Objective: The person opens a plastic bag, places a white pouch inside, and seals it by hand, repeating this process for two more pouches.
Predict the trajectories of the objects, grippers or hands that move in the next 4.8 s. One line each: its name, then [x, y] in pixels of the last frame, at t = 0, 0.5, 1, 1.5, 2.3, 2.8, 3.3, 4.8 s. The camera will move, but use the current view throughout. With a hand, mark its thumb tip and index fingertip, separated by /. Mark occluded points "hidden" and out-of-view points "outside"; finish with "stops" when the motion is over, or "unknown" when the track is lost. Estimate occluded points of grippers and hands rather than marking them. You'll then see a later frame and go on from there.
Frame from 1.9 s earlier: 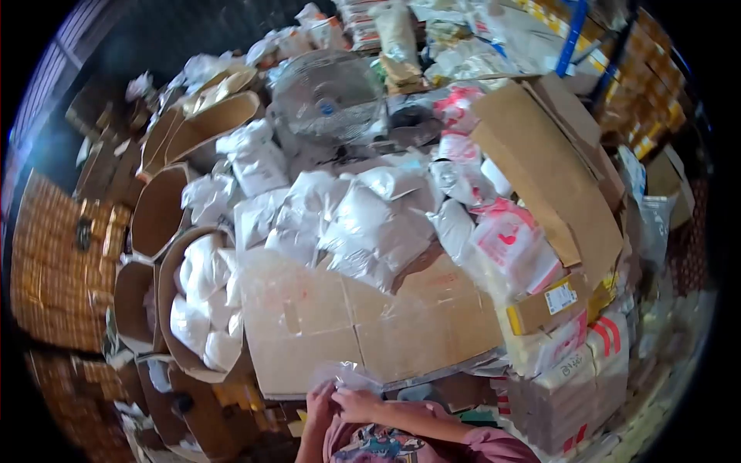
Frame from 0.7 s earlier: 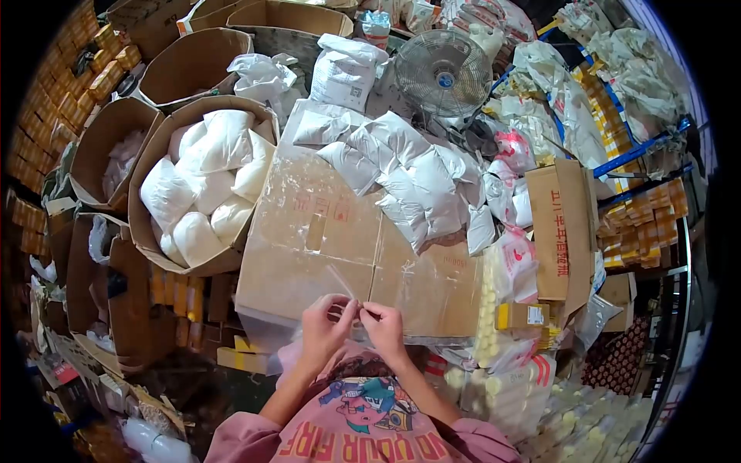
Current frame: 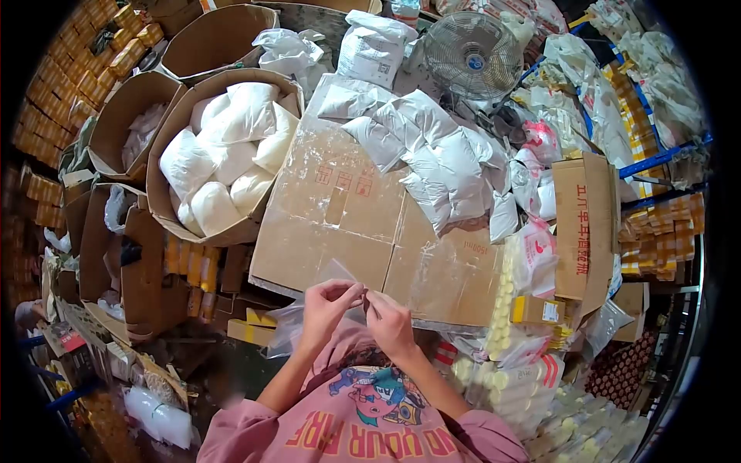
clear zip plastic bag: [318, 313] [317, 317] [312, 323] [321, 324] [384, 320] [379, 311] [380, 303] [449, 379]
left hand: [357, 287]/[359, 286] [359, 294]/[363, 294] [352, 303]/[353, 309] [364, 307]/[358, 311] [396, 310]/[390, 318] [387, 296]/[383, 314] [349, 299]/[336, 301] [420, 357]/[401, 351]
right hand: [370, 302]/[367, 291] [371, 307]/[372, 298] [363, 312]/[361, 306] [371, 313]/[375, 313] [398, 318]/[401, 316] [405, 299]/[408, 304] [414, 298]/[422, 303] [469, 372]/[472, 365]

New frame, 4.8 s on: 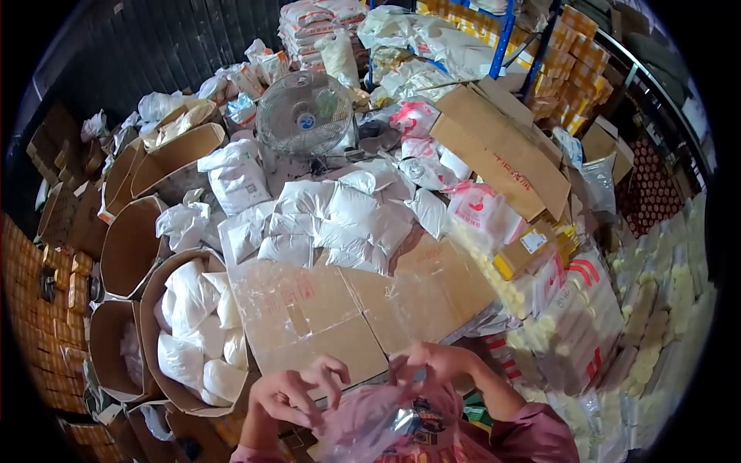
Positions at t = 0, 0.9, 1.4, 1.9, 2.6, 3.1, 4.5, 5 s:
clear zip plastic bag: [376, 422] [355, 406] [420, 358] [418, 276] [403, 233] [380, 276] [410, 364] [405, 360]
white powder pouch: [352, 208] [352, 208] [352, 208] [352, 208] [356, 211] [370, 264] [394, 340] [394, 338]
left hand: [312, 426]/[311, 425] [324, 407]/[334, 401] [355, 341]/[362, 344] [383, 262]/[385, 268] [370, 234]/[377, 237] [338, 278]/[347, 277] [377, 344]/[379, 353] [381, 340]/[382, 351]
right hand: [408, 403]/[413, 394] [390, 347]/[385, 365] [426, 310]/[429, 317] [401, 237]/[403, 236] [384, 205]/[389, 210] [390, 232]/[393, 241] [415, 330]/[420, 335] [412, 331]/[414, 336]

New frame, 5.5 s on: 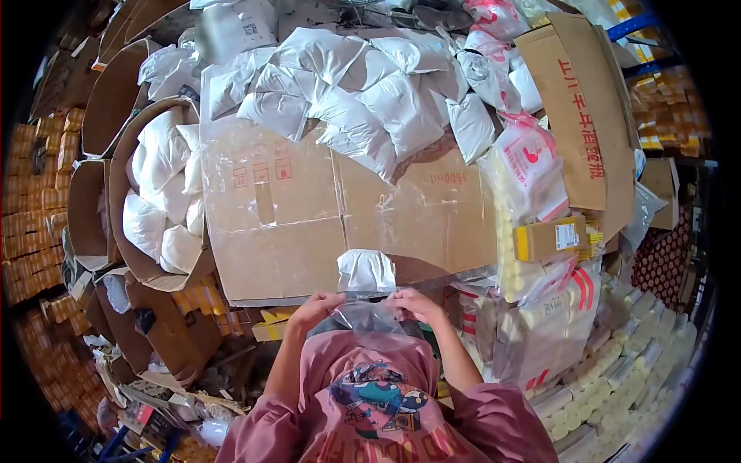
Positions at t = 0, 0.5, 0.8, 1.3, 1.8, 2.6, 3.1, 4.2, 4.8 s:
clear zip plastic bag: [368, 319] [373, 315] [376, 313] [371, 299] [374, 304] [369, 300] [368, 294] [368, 290] [367, 300]
left hand: [341, 293]/[337, 308] [335, 292]/[344, 295] [348, 294]/[343, 294] [337, 277]/[334, 282] [332, 283]/[331, 288] [337, 294]/[337, 290] [339, 268]/[340, 268] [345, 251]/[341, 257] [347, 268]/[342, 277]
right hand: [385, 302]/[388, 306] [407, 300]/[407, 301] [400, 283]/[400, 285] [388, 265]/[392, 264] [390, 267]/[391, 271] [384, 273]/[394, 278] [388, 259]/[393, 270] [380, 261]/[379, 258] [385, 266]/[387, 267]

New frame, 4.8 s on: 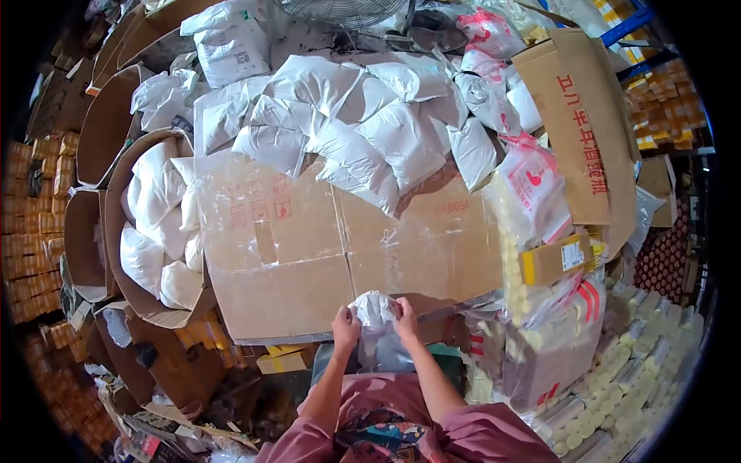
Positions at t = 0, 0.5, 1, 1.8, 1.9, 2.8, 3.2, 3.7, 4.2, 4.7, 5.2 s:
clear zip plastic bag: [376, 338] [368, 318] [368, 315] [366, 301] [371, 299] [371, 312] [374, 301] [374, 301] [383, 294] [386, 285] [392, 285]
white powder pouch: [374, 311] [369, 288] [369, 294] [366, 286] [368, 283] [369, 299] [374, 288] [371, 289] [383, 290] [381, 302] [381, 301]
left hand: [355, 308]/[349, 316] [348, 294]/[349, 297] [351, 305]/[349, 307] [351, 289]/[346, 290] [352, 293]/[349, 292] [353, 296]/[350, 302] [350, 288]/[348, 284] [351, 282]/[351, 277] [360, 296]/[358, 291] [357, 310]/[356, 301] [366, 302]/[362, 294]
right hand: [394, 304]/[395, 304] [389, 292]/[391, 298] [387, 304]/[388, 306] [384, 298]/[391, 297] [387, 289]/[394, 288] [386, 302]/[387, 301] [393, 290]/[396, 287] [393, 281]/[395, 277] [408, 283]/[406, 284] [400, 301]/[406, 292] [397, 305]/[399, 296]

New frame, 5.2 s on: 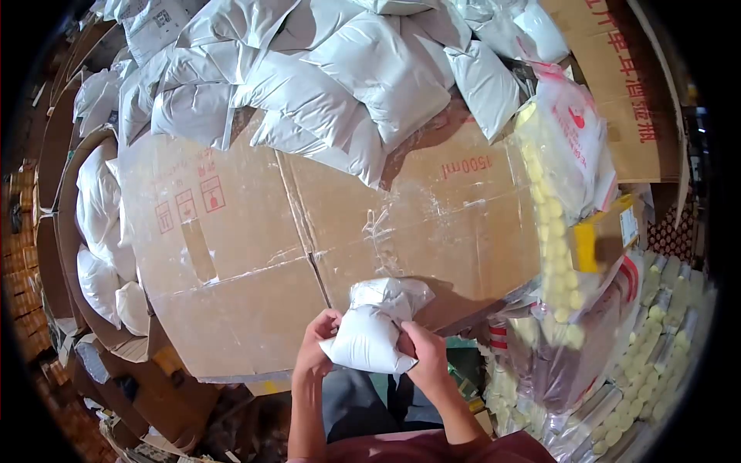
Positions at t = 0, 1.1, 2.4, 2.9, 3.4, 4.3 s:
clear zip plastic bag: [388, 303] [389, 326] [362, 393] [375, 417] [375, 406] [370, 412]
white powder pouch: [373, 330] [389, 360] [361, 389] [374, 410] [375, 397] [369, 404]
left hand: [350, 333]/[342, 320] [348, 377]/[344, 360] [323, 391]/[320, 388] [348, 429]/[333, 418] [329, 410]/[330, 404] [320, 413]/[319, 409]
right hand: [400, 338]/[401, 324] [425, 371]/[429, 350] [401, 388]/[399, 382] [412, 402]/[414, 390] [416, 404]/[416, 387] [424, 405]/[428, 404]

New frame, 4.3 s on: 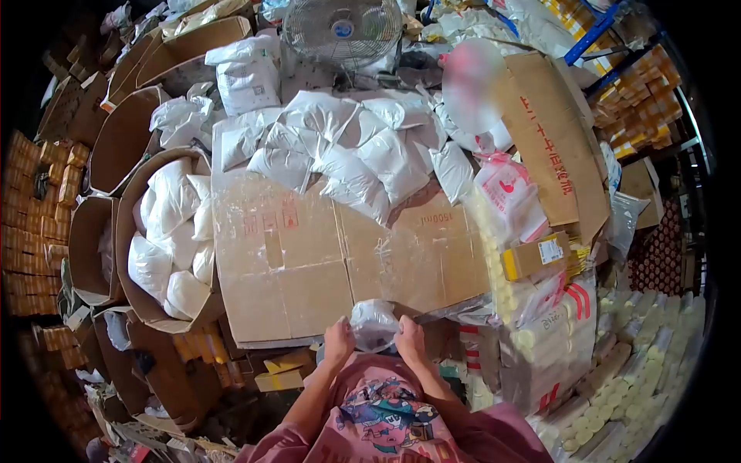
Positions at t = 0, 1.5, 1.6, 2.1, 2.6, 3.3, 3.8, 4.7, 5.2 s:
clear zip plastic bag: [374, 328] [353, 290] [352, 291] [350, 291] [346, 292] [347, 296] [355, 300] [368, 290] [350, 273]
white powder pouch: [374, 322] [352, 286] [351, 286] [349, 287] [345, 291] [346, 295] [353, 300] [368, 289] [350, 270]
left hand: [348, 326]/[348, 324] [333, 330]/[331, 327] [333, 329]/[330, 326] [365, 327]/[364, 323] [378, 318]/[378, 317] [381, 318]/[376, 316] [370, 323]/[366, 323] [325, 324]/[327, 325] [349, 278]/[341, 269]
right hand: [402, 328]/[404, 326] [382, 312]/[388, 302] [378, 312]/[383, 306] [380, 310]/[381, 313] [383, 310]/[383, 310] [386, 307]/[384, 305] [379, 312]/[381, 313] [381, 316]/[384, 318] [353, 273]/[362, 256]

